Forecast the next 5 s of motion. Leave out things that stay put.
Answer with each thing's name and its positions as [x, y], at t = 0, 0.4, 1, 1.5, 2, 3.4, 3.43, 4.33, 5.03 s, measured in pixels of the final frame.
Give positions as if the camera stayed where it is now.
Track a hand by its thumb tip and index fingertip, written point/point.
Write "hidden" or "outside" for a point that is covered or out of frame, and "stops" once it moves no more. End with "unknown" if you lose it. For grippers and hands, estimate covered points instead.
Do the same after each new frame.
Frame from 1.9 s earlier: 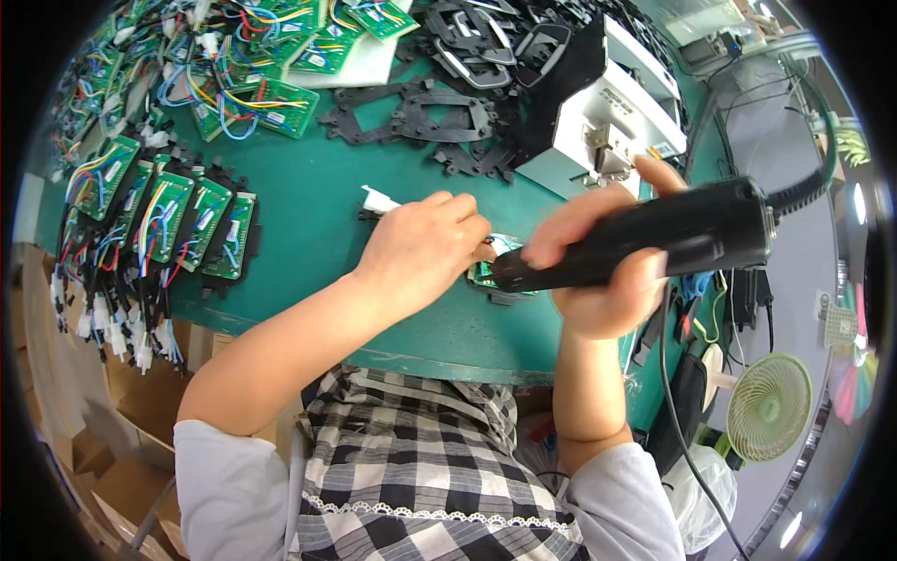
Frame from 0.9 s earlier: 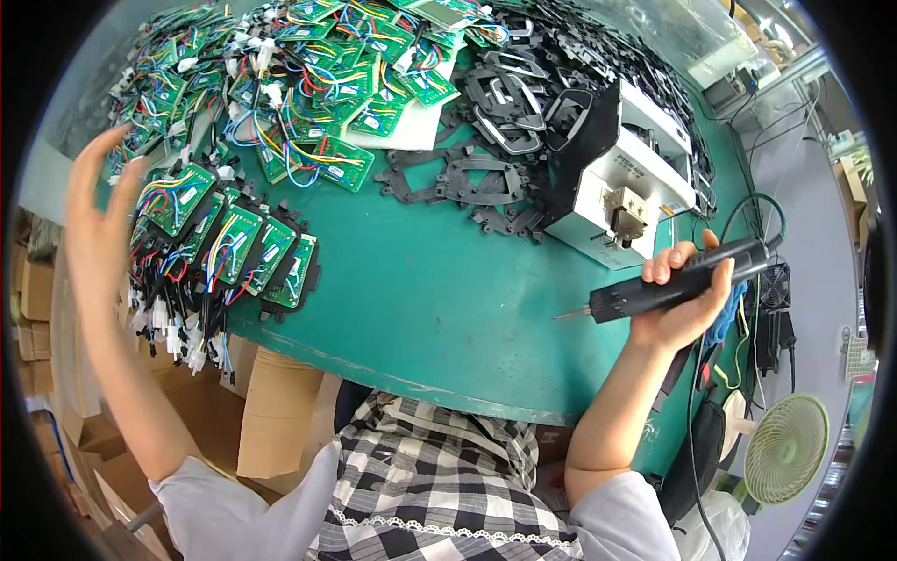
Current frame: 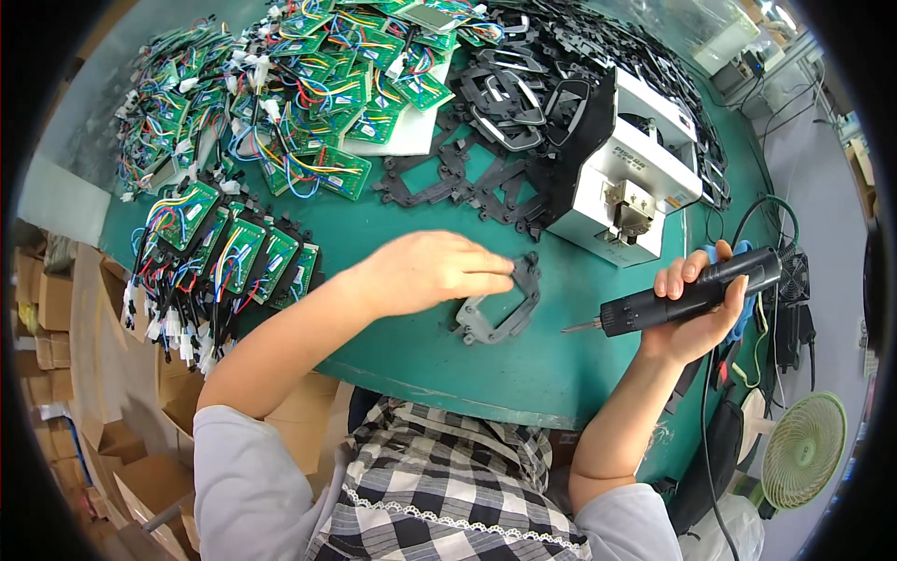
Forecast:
black electric screwdriver: [687, 295] [680, 292] [693, 293] [759, 257] [745, 249] [686, 266] [684, 263] [673, 270] [756, 230]
black plastic frame: [499, 300] [519, 317] stops
green circuit board with wires: [341, 173] [341, 173] [345, 166] [381, 146] [443, 221] [520, 315] stops
left hand: [469, 287]/[496, 280] [482, 331]/[518, 310] [324, 187]/[334, 147] [366, 182]/[364, 143] [415, 255]/[414, 202] [495, 339]/[511, 297] [496, 340]/[512, 298] [497, 338]/[512, 299] [465, 368]/[511, 300]
right hand: [744, 284]/[724, 241] [737, 277]/[715, 237] [745, 283]/[726, 244] [788, 234]/[779, 202] [778, 229]/[779, 184] [685, 253]/[690, 200] [680, 253]/[686, 199] [654, 265]/[667, 210] [790, 198]/[782, 164]

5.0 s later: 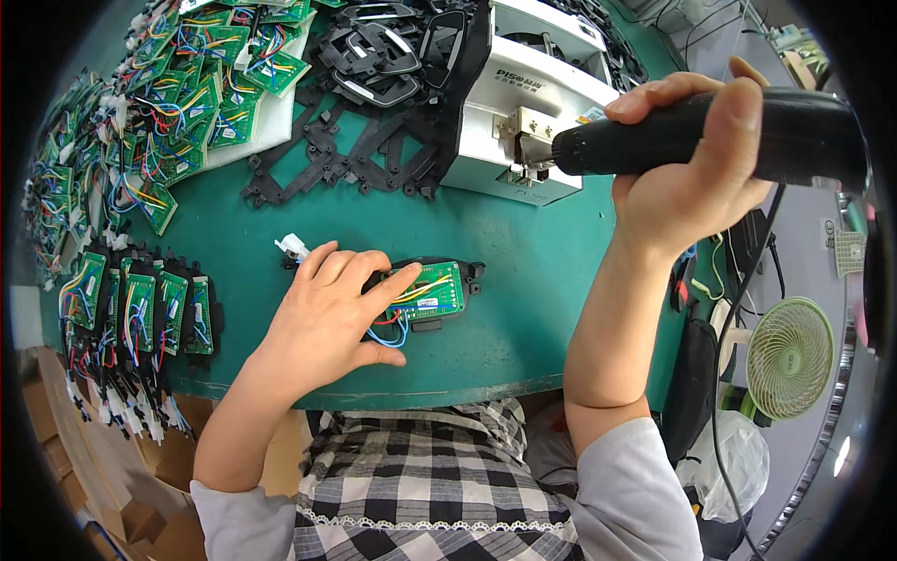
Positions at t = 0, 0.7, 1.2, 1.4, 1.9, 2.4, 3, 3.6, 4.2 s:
black electric screwdriver: [701, 137] [630, 214] [602, 235] [596, 244] [696, 137] [601, 164] [498, 147] [700, 131] [582, 215]
black plastic frame: [425, 293] [429, 279] [429, 279] [428, 278] [445, 291] [440, 291] [433, 292] [442, 291] [433, 295]
left hand: [389, 359]/[414, 275] [392, 315]/[396, 255] [387, 310]/[395, 254] [387, 307]/[392, 252] [405, 315]/[402, 283] [407, 315]/[405, 286] [399, 317]/[402, 289] [429, 313]/[405, 285] [418, 281]/[406, 274]
right hand: [749, 92]/[722, 56] [651, 209]/[634, 121] [578, 254]/[582, 156] [564, 273]/[568, 161] [743, 85]/[721, 58] [660, 111]/[604, 60] [403, 176]/[437, 97] [755, 86]/[724, 54] [663, 202]/[582, 89]

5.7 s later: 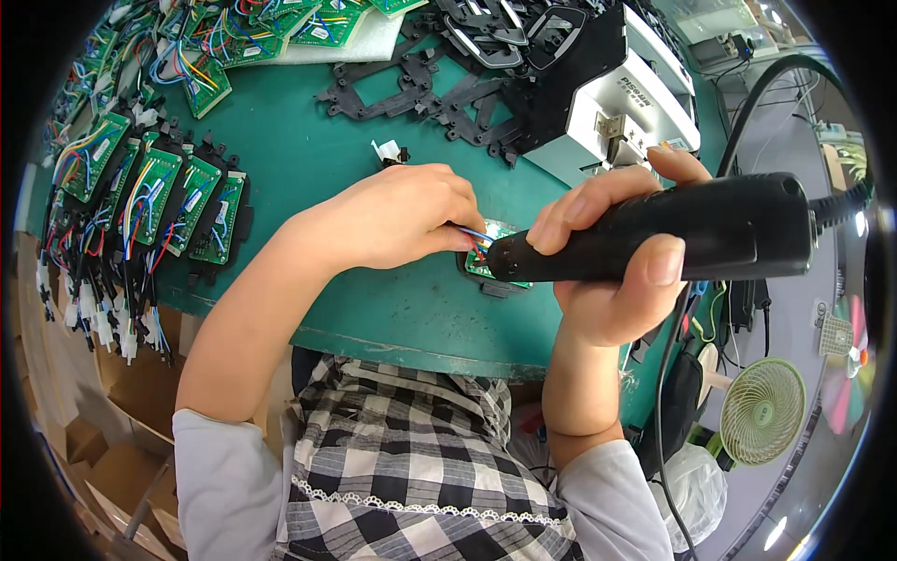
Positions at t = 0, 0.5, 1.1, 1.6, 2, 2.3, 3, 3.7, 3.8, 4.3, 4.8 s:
black electric screwdriver: [652, 234] [642, 240] [690, 240] [671, 228] [658, 235] [662, 238] [659, 234] [664, 242] [663, 238] [665, 239] [773, 195]
black plastic frame: [496, 259] [491, 261] [515, 260] hidden hidden hidden hidden hidden hidden hidden hidden
green circuit board with wires: [495, 252] [488, 251] [516, 260] hidden hidden hidden hidden hidden hidden hidden hidden
black plastic frame: hidden hidden hidden hidden hidden hidden [466, 45] [480, 241] stops
green circuit board with wires: hidden hidden hidden hidden hidden hidden hidden outside outside outside [470, 189]
left hand: [464, 253]/[470, 231] [459, 236]/[465, 231] [494, 284]/[505, 232] [59, 184]/[63, 186] [402, 55]/[393, 35] [472, 4]/outside [440, 52]/[443, 28] [412, 126]/[426, 91] [301, 32]/outside outside [431, 230]/[433, 171]
right hand: [660, 251]/[649, 135] [606, 288]/[605, 142] [780, 247]/[746, 171] [734, 215]/[707, 182] [716, 222]/[690, 189] [712, 223]/[688, 194] [710, 219]/[685, 192] [715, 228]/[691, 198] [716, 226]/[691, 194] [720, 224]/[695, 193] [806, 175]/[784, 149]

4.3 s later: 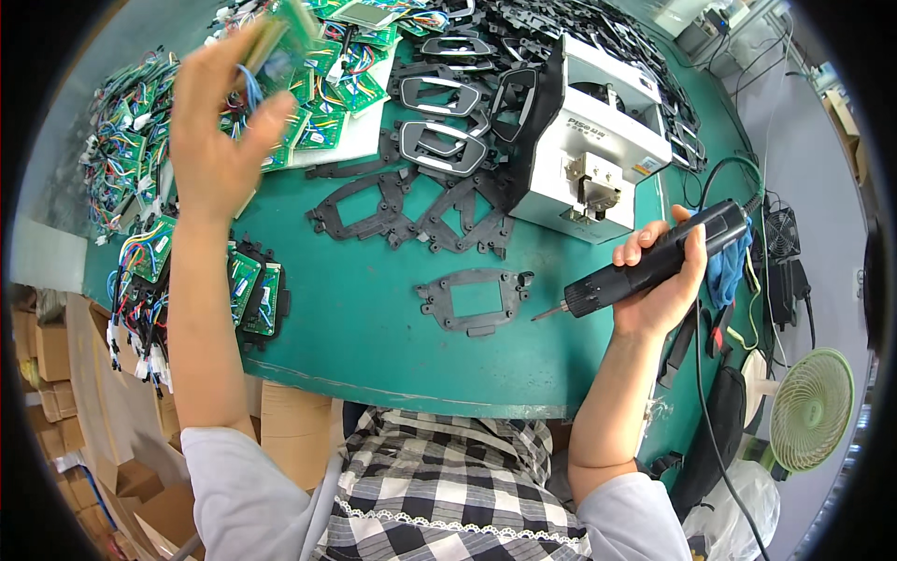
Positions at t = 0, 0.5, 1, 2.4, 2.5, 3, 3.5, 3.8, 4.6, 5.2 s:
black electric screwdriver: [655, 262] [730, 187] [689, 215] [620, 216] [624, 212] [725, 185] [680, 239] [648, 253] [739, 212] [626, 193]
green circuit board with wires: [280, 45] [444, 263] [465, 290] [481, 299] stops
left hand: [286, 107]/[264, 38] [431, 298]/[420, 249] [450, 322]/[442, 281] [468, 335]/[468, 290] [467, 337]/[468, 290] [454, 340]/[464, 290] [459, 333]/[448, 277] [455, 333]/[447, 277] [458, 331]/[451, 287] [456, 329]/[453, 295]
right hand: [707, 231]/[679, 205] [754, 150]/[738, 126] [731, 194]/[698, 134] [575, 228]/[588, 160] [599, 215]/[604, 149] [753, 149]/[745, 115] [702, 226]/[692, 158] [643, 245]/[647, 184] [794, 198]/[772, 141] [647, 160]/[623, 109]

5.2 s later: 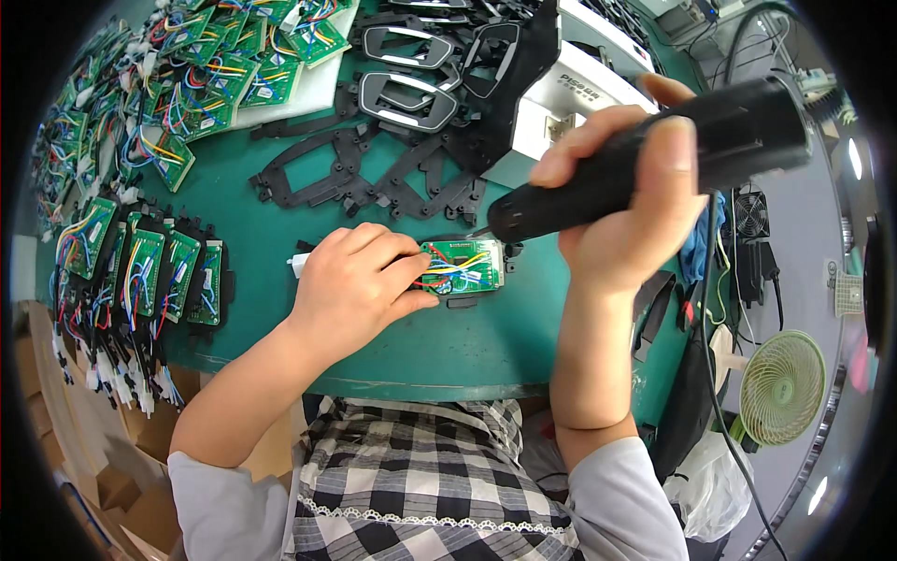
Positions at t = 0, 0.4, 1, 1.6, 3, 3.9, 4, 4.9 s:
black electric screwdriver: [645, 161] [561, 119] [685, 159] [716, 165] [594, 222] [648, 222] [647, 223] [664, 243]
left hand: [424, 304]/[420, 266] [424, 302]/[421, 267] [431, 312]/[419, 264] [433, 265]/[416, 254] [437, 263]/[433, 236] [149, 190]/[143, 170] [264, 150]/[254, 135] [449, 255]/[474, 230]
right hand: [685, 129]/[640, 72] [453, 131]/[492, 62] [707, 104]/[670, 58] [767, 132]/[726, 83] [664, 222]/[611, 117] [716, 202]/[680, 166] [712, 201]/[676, 166] [726, 227]/[698, 183]

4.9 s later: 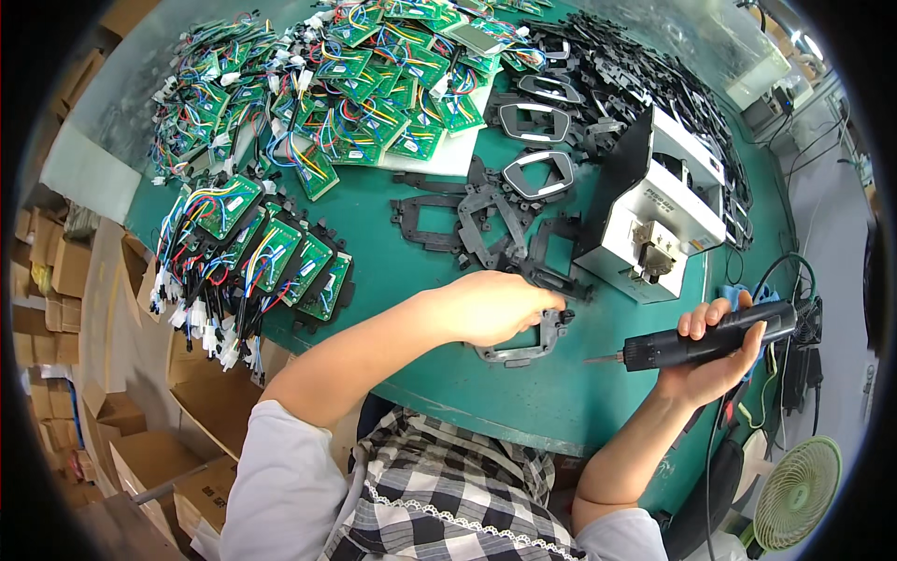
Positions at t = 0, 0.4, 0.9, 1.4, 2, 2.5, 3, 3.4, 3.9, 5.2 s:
black electric screwdriver: [708, 338] [705, 335] [696, 329] [695, 326] [714, 317] [769, 269] [760, 280] [706, 306] [679, 302] [760, 273]
black plastic frame: [521, 334] [494, 292] [518, 342] [518, 342] [518, 342] [518, 342] [518, 342] [523, 343] [525, 345] [530, 334]
green circuit board with wires: [367, 137] [367, 137] [369, 128] [372, 131] [461, 97] [547, 269] [524, 324] [530, 343] [531, 342] [541, 330]
left hand: [534, 320]/[558, 304] [526, 269]/[535, 239] [350, 137]/[375, 109] [359, 151]/[390, 110] [450, 132]/[425, 57] [494, 291]/[497, 231] [500, 351]/[498, 305] [514, 372]/[523, 330] [515, 373]/[525, 328] [496, 361]/[509, 302]
right hand: [761, 328]/[744, 287] [756, 322]/[737, 288] [747, 317]/[729, 282] [744, 311]/[725, 280] [757, 302]/[745, 272] [774, 235]/[783, 218] [770, 244]/[781, 224] [713, 297]/[719, 244] [659, 293]/[680, 244] [779, 233]/[789, 213]

